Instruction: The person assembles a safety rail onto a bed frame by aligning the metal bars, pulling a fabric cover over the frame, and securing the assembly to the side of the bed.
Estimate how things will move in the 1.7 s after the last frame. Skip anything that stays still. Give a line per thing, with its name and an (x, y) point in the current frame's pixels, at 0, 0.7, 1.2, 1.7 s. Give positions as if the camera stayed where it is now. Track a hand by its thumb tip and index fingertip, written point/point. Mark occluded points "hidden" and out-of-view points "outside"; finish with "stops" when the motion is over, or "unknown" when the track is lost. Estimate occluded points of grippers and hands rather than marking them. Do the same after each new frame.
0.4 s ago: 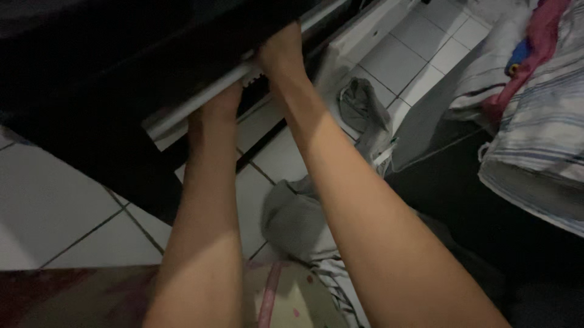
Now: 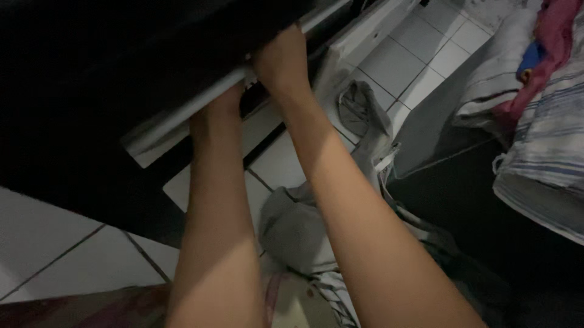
white bed drawer: (241, 75) (237, 75) (242, 70) (240, 57)
left hand: (189, 27)/(212, 22) (168, 24)/(191, 20) (161, 40)/(189, 21) (169, 61)/(186, 51)
right hand: (254, 43)/(253, 34) (255, 40)/(256, 38) (245, 27)/(248, 14) (232, 39)/(238, 28)

